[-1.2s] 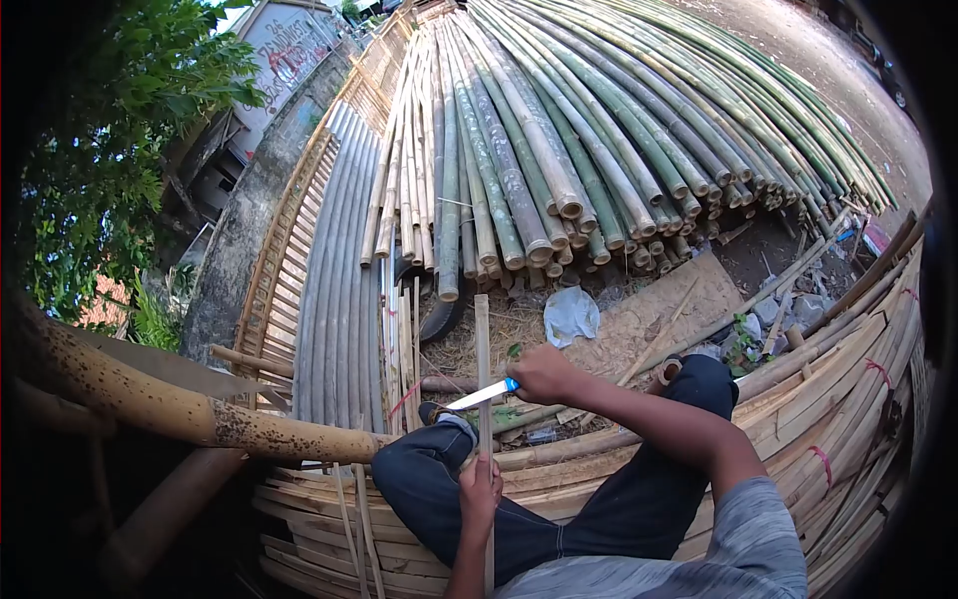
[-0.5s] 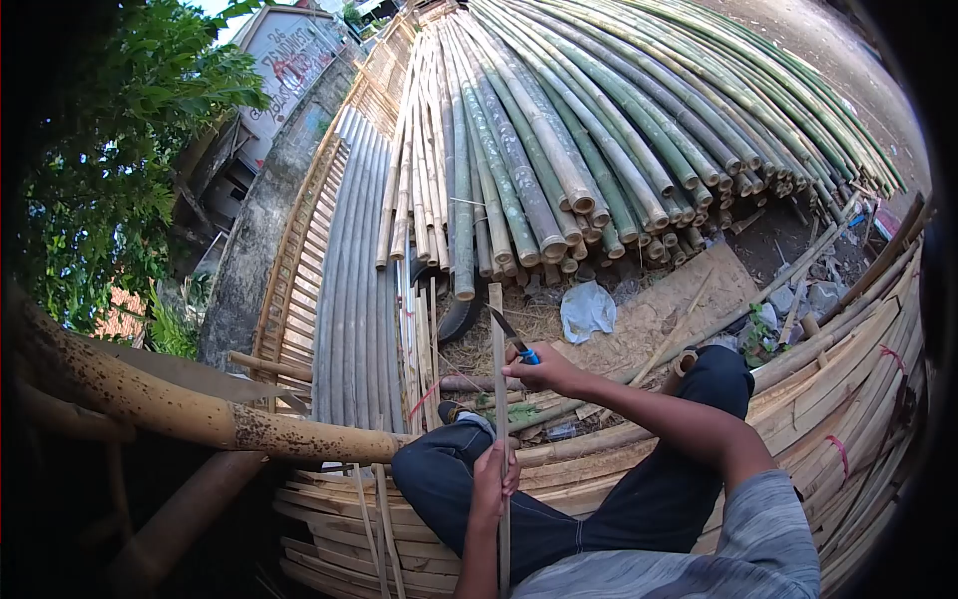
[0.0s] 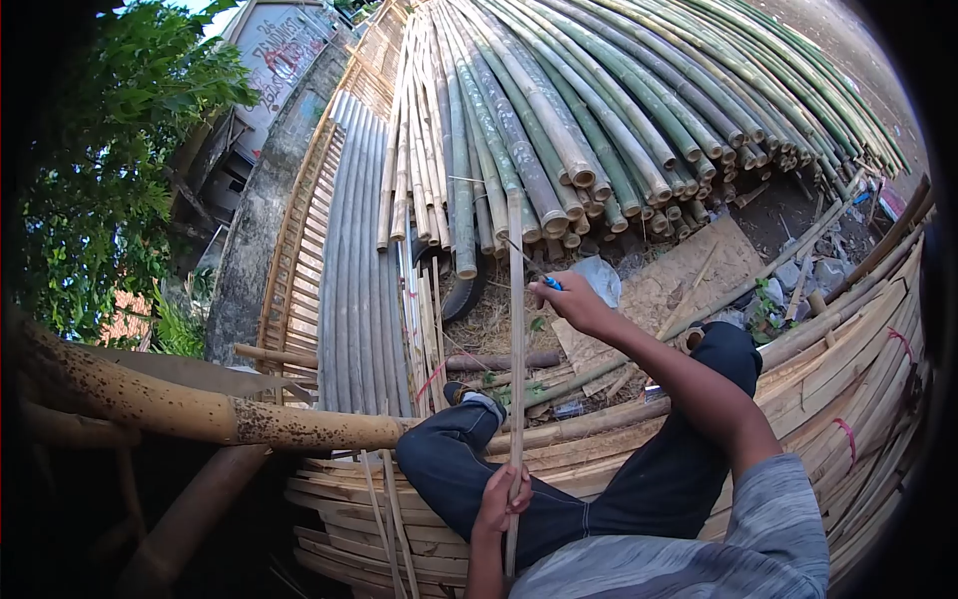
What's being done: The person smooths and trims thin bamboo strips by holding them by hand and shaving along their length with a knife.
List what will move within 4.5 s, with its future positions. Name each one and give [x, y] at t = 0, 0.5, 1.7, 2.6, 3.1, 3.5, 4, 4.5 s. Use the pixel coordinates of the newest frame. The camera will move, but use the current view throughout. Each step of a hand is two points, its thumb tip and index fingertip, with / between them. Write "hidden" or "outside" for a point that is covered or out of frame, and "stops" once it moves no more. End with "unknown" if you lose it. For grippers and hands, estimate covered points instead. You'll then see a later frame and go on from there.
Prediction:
knife with blue handle: [540, 274] [507, 347] [552, 258] [553, 231] [503, 360] [503, 368] [504, 369] [500, 380]
thin bamboo strip: [518, 382] [496, 359] [513, 366] [537, 363] [480, 366] [489, 356] stops
left hand: [514, 467]/[529, 477] [522, 433]/[521, 439] [515, 451]/[523, 470] [554, 456]/[542, 466] [478, 411]/[486, 433] [488, 406]/[495, 429] [489, 407]/[499, 428] [500, 406]/[511, 424]
right hand: [532, 287]/[544, 303] [520, 343]/[529, 343] [560, 269]/[572, 277] [562, 242]/[567, 251] [525, 358]/[536, 353] [527, 368]/[538, 361] [528, 371]/[538, 362] [523, 380]/[534, 373]

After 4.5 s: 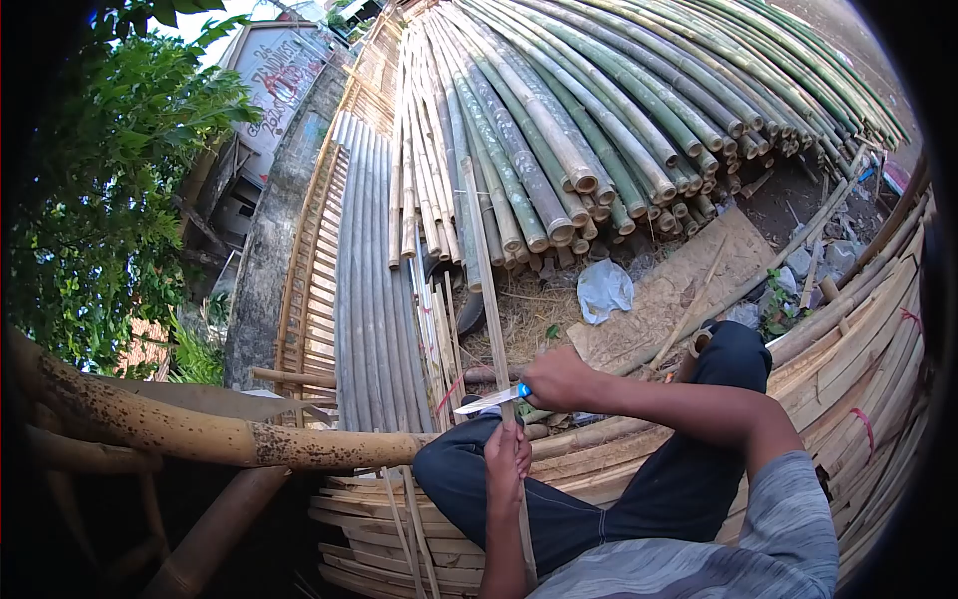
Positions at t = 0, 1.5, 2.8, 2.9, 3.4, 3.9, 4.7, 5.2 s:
knife with blue handle: [507, 395] [526, 329] [504, 391] [505, 404] [515, 399] [601, 230] [552, 256] [534, 316]
thin bamboo strip: [501, 374] [518, 381] [479, 369] [493, 370] [501, 368] [538, 371] [534, 370] [492, 376]
left hand: [508, 421]/[520, 438] [526, 442]/[535, 457] [492, 423]/[503, 437] [504, 422]/[513, 436] [512, 425]/[522, 435] [540, 446]/[549, 459] [551, 457]/[556, 466] [506, 439]/[516, 454]
right hand: [531, 394]/[541, 386] [536, 334]/[547, 334] [524, 391]/[534, 385] [522, 406]/[532, 398] [519, 386]/[525, 378] [591, 238]/[611, 252] [561, 261]/[568, 266] [545, 324]/[556, 323]

